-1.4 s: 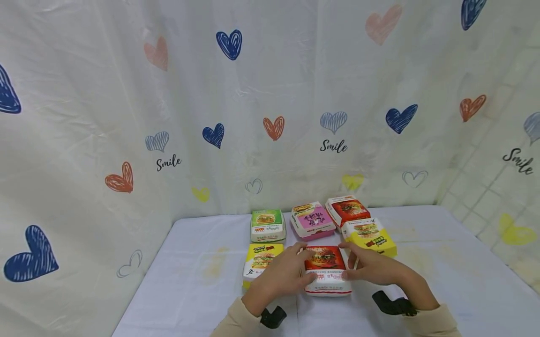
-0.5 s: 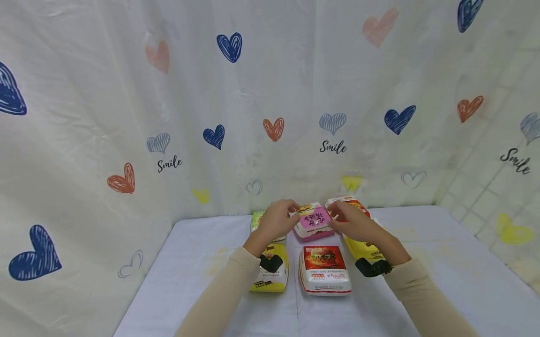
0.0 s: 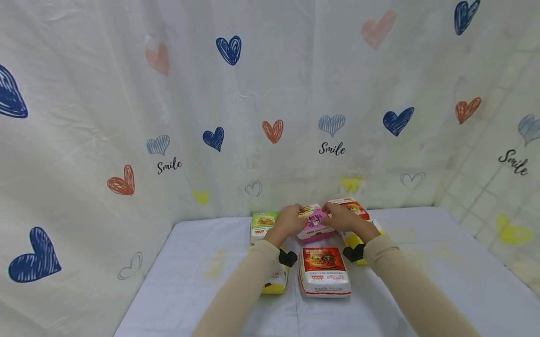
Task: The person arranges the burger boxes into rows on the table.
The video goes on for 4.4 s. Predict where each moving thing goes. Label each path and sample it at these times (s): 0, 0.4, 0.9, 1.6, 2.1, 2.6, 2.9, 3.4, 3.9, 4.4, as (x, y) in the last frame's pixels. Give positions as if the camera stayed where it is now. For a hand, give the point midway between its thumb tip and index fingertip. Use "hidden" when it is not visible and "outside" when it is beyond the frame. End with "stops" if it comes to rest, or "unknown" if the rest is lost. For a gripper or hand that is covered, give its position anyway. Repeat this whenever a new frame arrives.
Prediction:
left hand: (312, 216) (315, 226) (316, 227) (317, 228) (318, 228) (322, 228) (322, 227) (321, 227) (317, 228) (315, 229)

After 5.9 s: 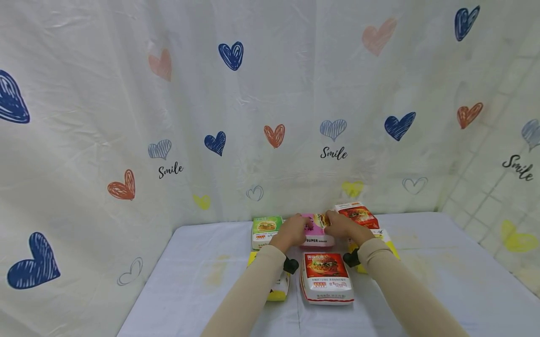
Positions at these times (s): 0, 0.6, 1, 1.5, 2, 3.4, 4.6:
right hand: (332, 227) (334, 228) (335, 229) (336, 230) (335, 231) (334, 234) (344, 229)

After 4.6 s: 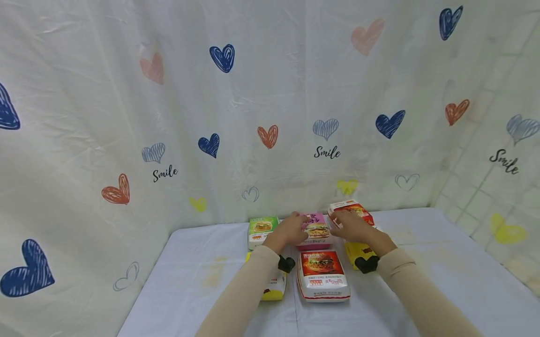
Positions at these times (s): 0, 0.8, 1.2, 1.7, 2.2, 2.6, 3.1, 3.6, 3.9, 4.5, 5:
yellow burger box: (368, 246) (370, 248) (371, 249) (381, 258) (385, 261) (384, 262) (384, 264) (386, 263) stops
left hand: (316, 228) (358, 247) (369, 260) (378, 265) (381, 265) (379, 266) (378, 266) (388, 267) stops
right hand: (338, 227) (387, 233) (389, 235) (398, 242) (401, 245) (405, 245) (406, 248) (408, 251) (409, 251) (409, 253) (405, 247)

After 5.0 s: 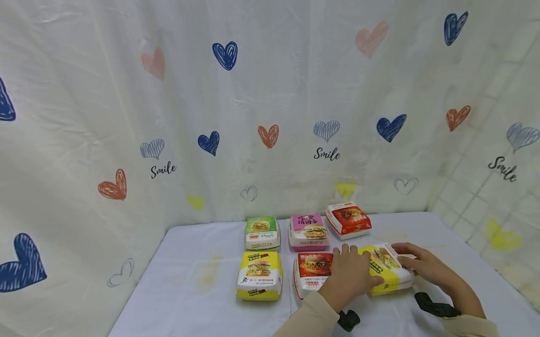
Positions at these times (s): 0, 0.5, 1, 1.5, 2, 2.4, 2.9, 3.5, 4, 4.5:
left hand: (386, 272) (384, 272) (383, 270) (379, 269) (380, 267) (385, 269) (387, 272) (387, 273) (388, 274) (380, 247)
right hand: (402, 251) (403, 251) (405, 253) (410, 259) (413, 264) (411, 265) (406, 261) (404, 261) (404, 257) (408, 245)

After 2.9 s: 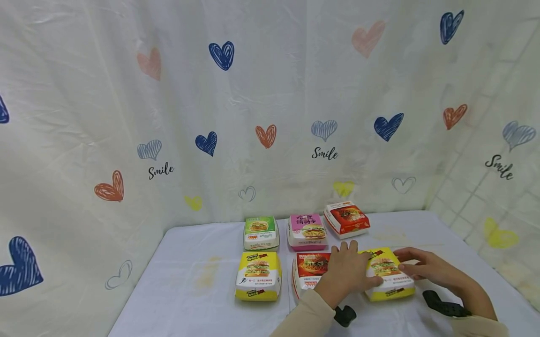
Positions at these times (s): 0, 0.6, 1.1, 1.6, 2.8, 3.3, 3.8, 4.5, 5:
left hand: (386, 271) (386, 272) (387, 273) (379, 246) (366, 230) (368, 231) unknown
right hand: (405, 259) (402, 259) (403, 255) (406, 243) (373, 219) (371, 222) (375, 222) stops

